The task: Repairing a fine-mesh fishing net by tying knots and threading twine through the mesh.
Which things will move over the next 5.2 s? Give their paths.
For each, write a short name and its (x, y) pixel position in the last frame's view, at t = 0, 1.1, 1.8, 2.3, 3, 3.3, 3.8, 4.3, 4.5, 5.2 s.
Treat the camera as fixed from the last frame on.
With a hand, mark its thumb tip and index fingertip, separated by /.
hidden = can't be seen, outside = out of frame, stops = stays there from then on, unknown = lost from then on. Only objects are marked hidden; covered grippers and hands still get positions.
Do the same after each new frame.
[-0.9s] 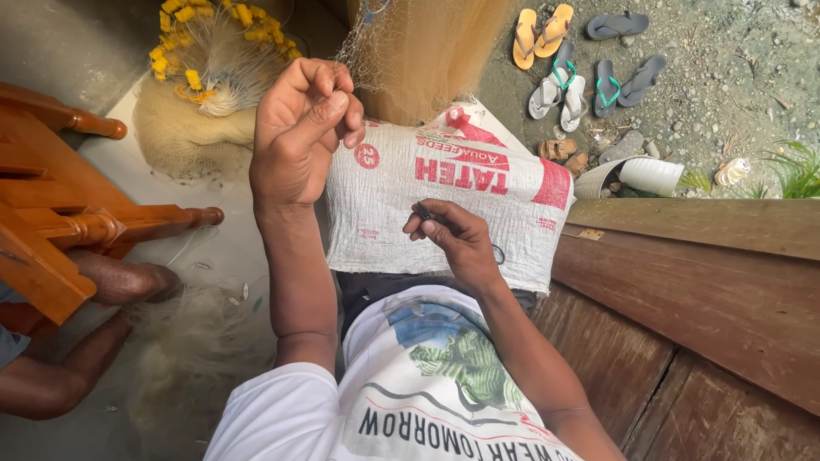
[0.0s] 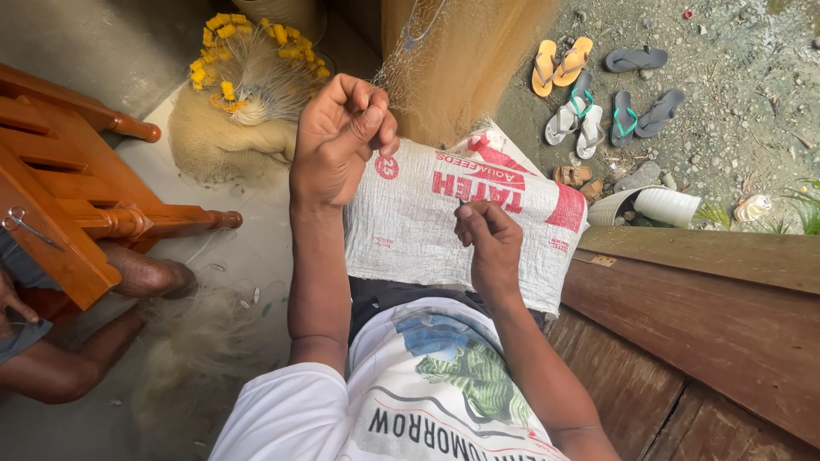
fine golden mesh fishing net: (448, 67) (460, 33) (464, 39) (468, 52) (464, 49) (456, 49) (450, 51) (446, 55) (446, 57) (444, 65)
small dark netting needle: (465, 206) (414, 114) (430, 170) (439, 201) (452, 187) (458, 181) (467, 171) (475, 186) (480, 186) (506, 219)
left hand: (383, 112)/(361, 108) (384, 121)/(366, 117) (385, 120)/(368, 114) (389, 120)/(364, 109) (386, 101)/(367, 106) (404, 117)/(376, 108) (401, 115)/(381, 114) (398, 108)/(378, 108) (401, 104)/(373, 109) (408, 124)/(386, 116)
right hand: (464, 208)/(462, 223) (426, 103)/(421, 99) (392, 139)/(379, 147) (461, 173)/(451, 164) (425, 168)/(416, 149) (457, 210)/(447, 196) (447, 166)/(451, 150) (449, 174)/(451, 178) (453, 173)/(454, 180) (476, 208)/(475, 209)

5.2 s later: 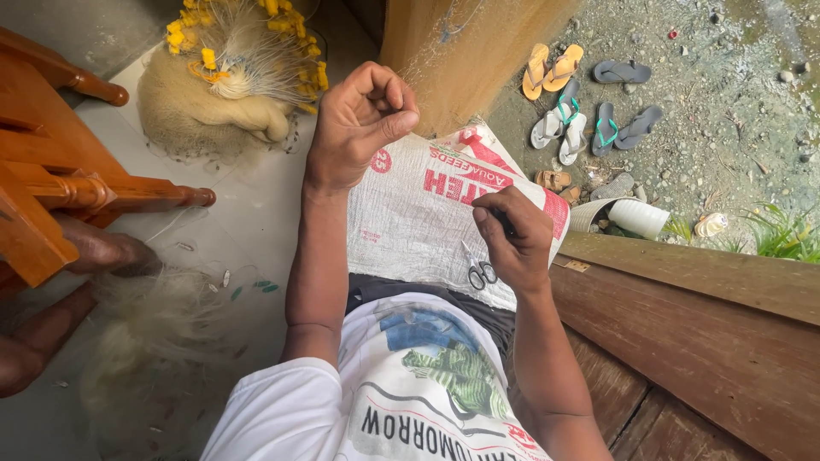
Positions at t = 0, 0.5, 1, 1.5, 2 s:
fine golden mesh fishing net: (461, 59) (453, 62) (442, 62) (456, 47) (456, 49)
small dark netting needle: (505, 223) (514, 223) (534, 183) (558, 134) (587, 73)
left hand: (417, 116)/(394, 106) (415, 125)/(392, 111) (400, 125)/(379, 130) (398, 79)/(387, 80) (408, 72)/(375, 73)
right hand: (476, 209)/(473, 210) (497, 212)/(491, 214) (501, 233)/(498, 239) (517, 192)/(512, 193) (603, 78)/(604, 87)

